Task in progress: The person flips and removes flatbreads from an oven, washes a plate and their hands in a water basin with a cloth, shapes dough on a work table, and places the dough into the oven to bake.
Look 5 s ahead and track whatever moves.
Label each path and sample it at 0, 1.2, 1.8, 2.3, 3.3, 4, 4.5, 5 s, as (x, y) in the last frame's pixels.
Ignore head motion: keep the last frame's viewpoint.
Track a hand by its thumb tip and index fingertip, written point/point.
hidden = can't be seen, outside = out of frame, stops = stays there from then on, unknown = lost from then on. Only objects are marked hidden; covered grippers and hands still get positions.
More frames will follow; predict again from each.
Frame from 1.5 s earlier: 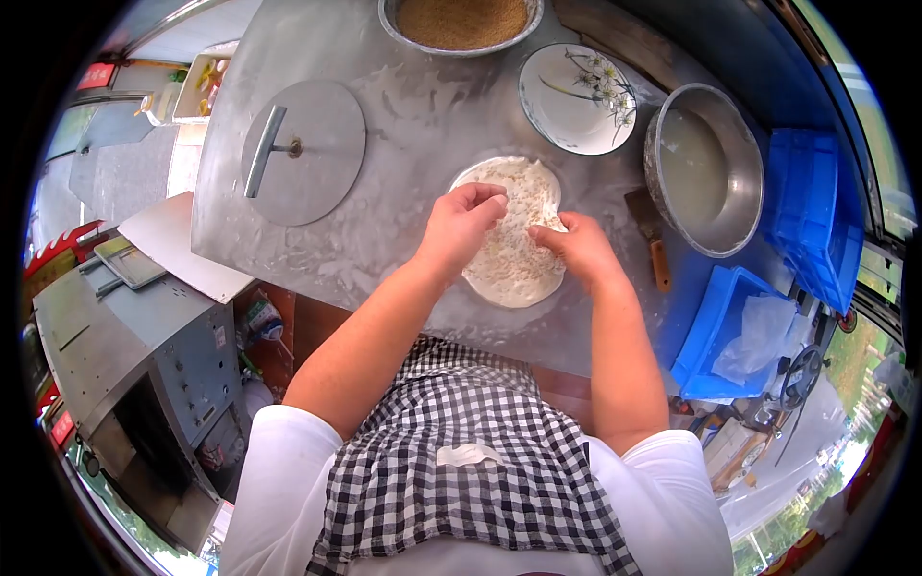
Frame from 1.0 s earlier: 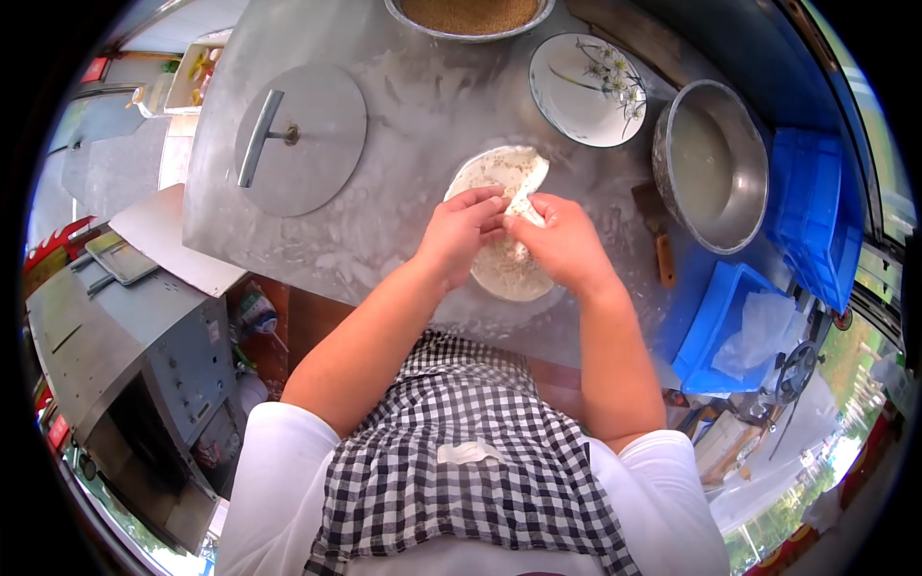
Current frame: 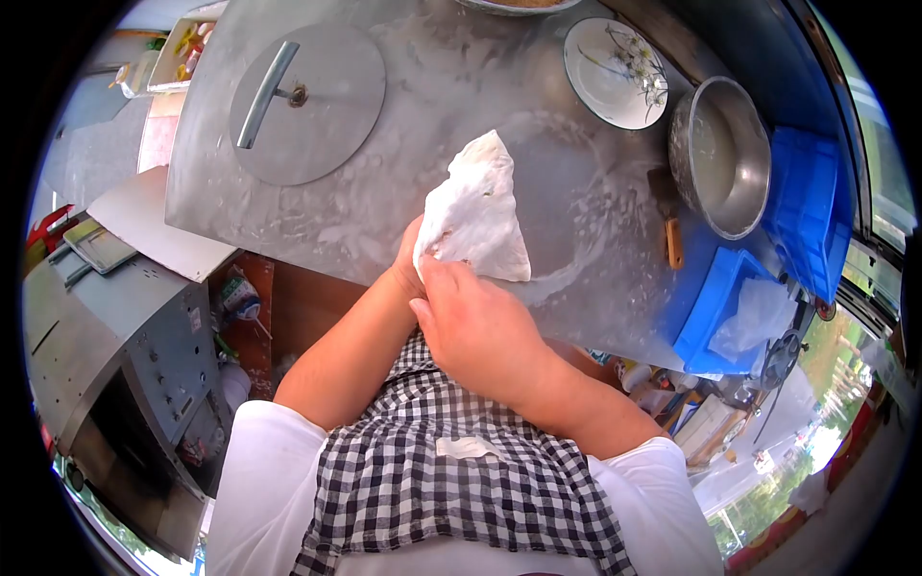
raw white dough round: (475, 213) (400, 285) (290, 414) (230, 513) (139, 501) (132, 451) (130, 439) (122, 447)
left hand: (456, 203)/(481, 189) (445, 281)/(437, 226) (319, 445)/(268, 358) (222, 531)/(202, 502) (136, 508)/(130, 501) (125, 434)/(111, 428) (123, 432)/(115, 432) (118, 429)/(106, 423)
right hand: (420, 308)/(429, 268) (501, 200)/(445, 225) (328, 380)/(294, 302) (195, 507)/(190, 480) (137, 448)/(146, 446) (143, 452)/(148, 446) (136, 443)/(142, 440) (137, 439)/(143, 433)

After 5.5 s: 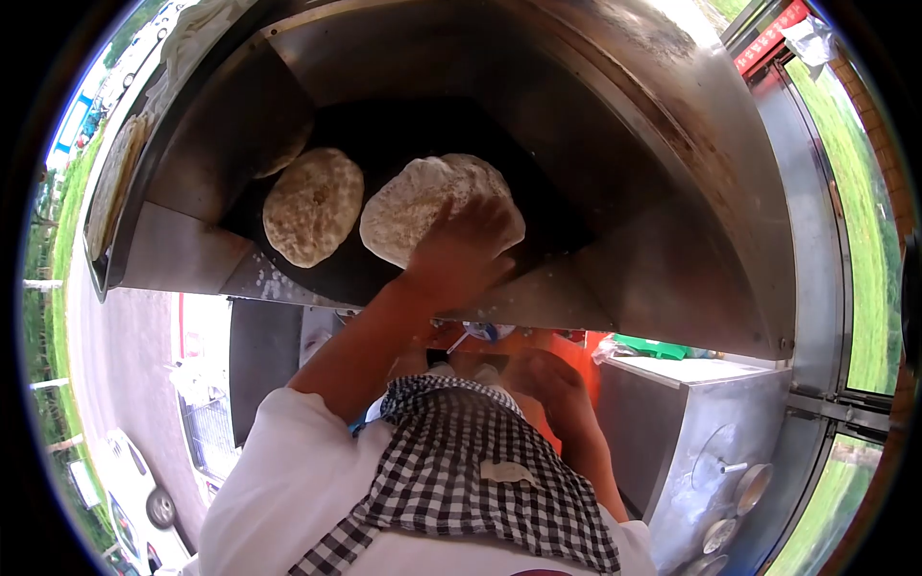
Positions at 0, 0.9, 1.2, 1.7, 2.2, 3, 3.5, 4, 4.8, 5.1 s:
raw white dough round: (439, 210) (444, 193) (442, 184) (438, 177) (446, 169) (433, 162) (423, 162) (419, 157) (434, 153) (428, 146)
left hand: (504, 263)/(507, 216) (508, 278)/(511, 219) (450, 238)/(430, 179) (457, 242)/(434, 180) (461, 204)/(452, 146) (504, 216)/(507, 168) (499, 230)/(502, 185) (449, 218)/(454, 167) (439, 144)/(430, 107) (442, 126)/(432, 94)
right hand: (538, 360)/(521, 354) (506, 339)/(492, 333) (510, 333)/(496, 327) (480, 329)/(469, 320) (479, 330)/(470, 323) (473, 326)/(465, 320) (463, 326)/(454, 321) (456, 326)/(446, 320) (449, 320)/(440, 317) (442, 318)/(434, 316)

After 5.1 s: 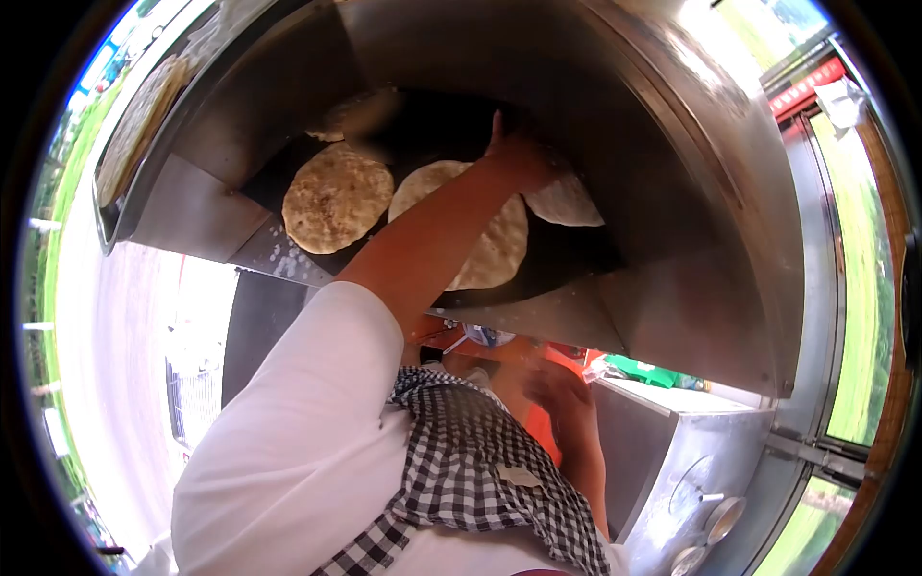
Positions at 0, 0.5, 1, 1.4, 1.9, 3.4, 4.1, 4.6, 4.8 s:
raw white dough round: (559, 193) (549, 166) (549, 166) (549, 166) (549, 166) hidden hidden hidden hidden
golden baked flatbread: (337, 197) (338, 197) (352, 217) (360, 220) (370, 228) (423, 241) (437, 245) (450, 258) (452, 267)
browned baked flatbread: (353, 115) (353, 115) (353, 115) (353, 115) (348, 122) (292, 215) stops
left hand: (567, 171)/(557, 130) (387, 190)/(382, 157) (297, 229)/(286, 206) (317, 207)/(308, 184) (356, 150)/(345, 135) (378, 245)/(377, 220) (426, 332)/(427, 309) (431, 337)/(438, 310) (428, 336)/(433, 328)
right hand: (554, 370)/(537, 363) (557, 364)/(540, 357) (526, 361)/(509, 358) (520, 376)/(503, 370) (515, 386)/(499, 378) (532, 379)/(515, 370) (533, 380)/(515, 372) (535, 384)/(518, 372) (542, 385)/(524, 375)

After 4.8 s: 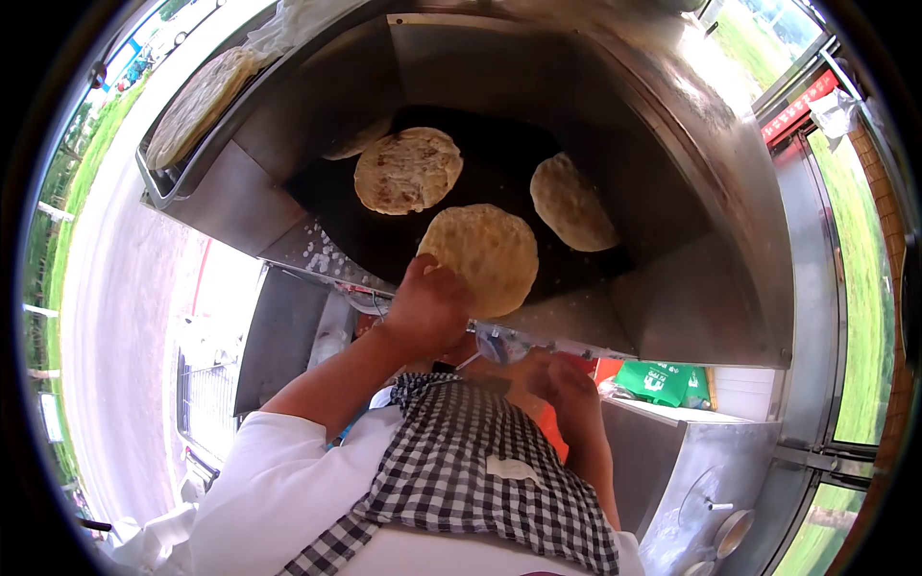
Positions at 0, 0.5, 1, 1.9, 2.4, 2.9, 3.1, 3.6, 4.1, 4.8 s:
golden baked flatbread: (478, 259) (432, 214) (164, 101) (190, 96) (190, 96) (190, 96) (190, 96) (190, 96) hidden hidden
browned baked flatbread: (408, 170) (408, 170) (408, 170) (408, 170) (449, 186) (456, 228) (460, 244) (357, 145) (197, 95) (197, 95)
left hand: (457, 315)/(462, 307) (384, 194)/(385, 188) (95, 143)/(102, 145) (144, 191)/(126, 172) (448, 227)/(446, 200) (459, 298)/(458, 280) (443, 300)/(453, 289) (264, 135)/(264, 123) (117, 130)/(102, 146) (126, 154)/(101, 150)
right hand: (556, 362)/(540, 357) (550, 351)/(533, 347) (541, 334)/(524, 330) (529, 341)/(513, 338) (553, 360)/(536, 355) (566, 369)/(549, 362) (565, 367)/(548, 361) (550, 358)/(534, 352) (542, 348)/(526, 343) (534, 342)/(517, 341)

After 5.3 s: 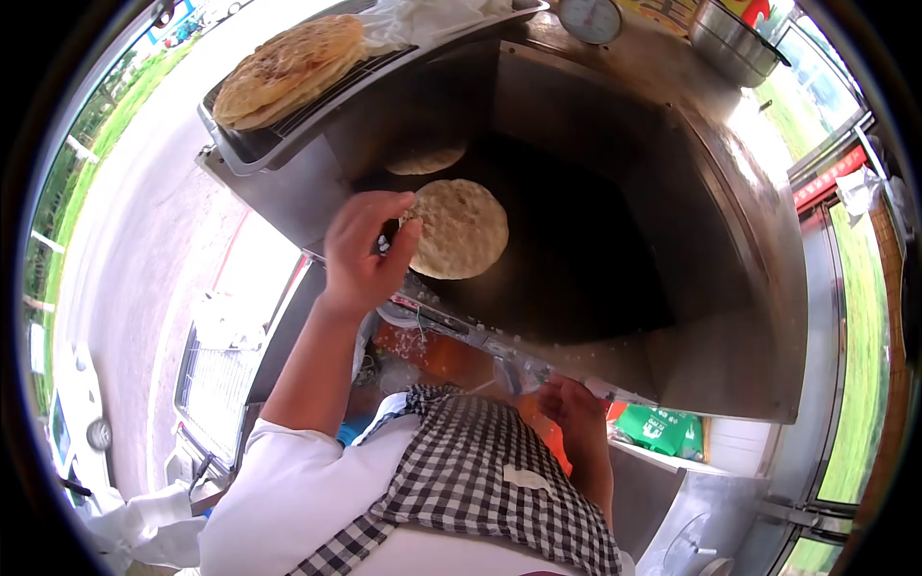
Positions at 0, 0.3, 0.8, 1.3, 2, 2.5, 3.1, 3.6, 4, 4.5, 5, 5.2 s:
pale round flatbread: (455, 229) (463, 232) (469, 243) (480, 249) (493, 257) (493, 256) (499, 262) (507, 267) (535, 276) stops
pale spotted flatbread: (428, 158) (428, 158) (428, 158) (428, 158) (428, 158) (428, 158) (426, 184) (426, 193) (439, 216) stops
left hand: (408, 223)/(406, 196) (456, 238)/(447, 211) (523, 262)/(525, 228) (498, 265)/(492, 240) (447, 258)/(445, 235) (450, 279)/(450, 234) (458, 225)/(455, 205) (442, 262)/(437, 247) (403, 257)/(397, 244) (400, 285)/(392, 268) (440, 322)/(430, 300) (446, 341)/(435, 318)
right hand: (569, 384)/(553, 379) (572, 392)/(556, 388) (566, 399)/(550, 397) (566, 387)/(551, 382) (570, 354)/(567, 345) (530, 266)/(538, 262) (480, 314)/(488, 305) (493, 328)/(505, 308) (515, 334)/(530, 309) (527, 345)/(540, 321) (591, 378)/(612, 406) (592, 386)/(611, 414)

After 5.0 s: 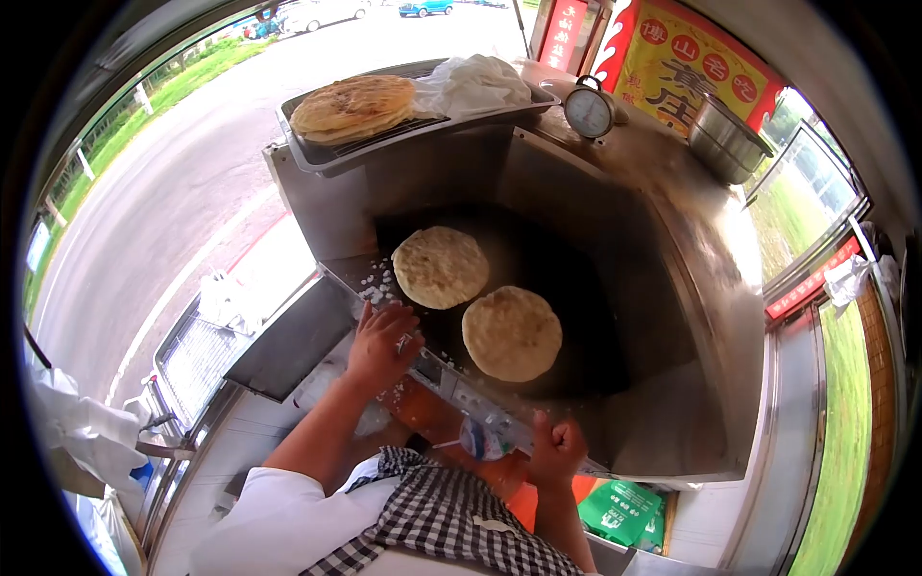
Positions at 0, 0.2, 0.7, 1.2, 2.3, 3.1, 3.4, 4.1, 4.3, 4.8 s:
left hand: (418, 340)/(414, 320) (419, 359)/(414, 337) (426, 330)/(426, 306) (396, 310)/(396, 287) (386, 324)/(388, 302) (457, 363)/(466, 341) (466, 373)/(475, 353) (478, 408)/(485, 388) (479, 410)/(486, 388) (436, 394)/(443, 373)
right hand: (538, 416)/(555, 446) (540, 424)/(555, 455) (544, 417)/(558, 448) (534, 393)/(545, 428) (514, 401)/(525, 435) (550, 456)/(553, 491) (563, 467)/(563, 499) (569, 480)/(578, 508) (566, 485)/(575, 512) (535, 479)/(543, 507)

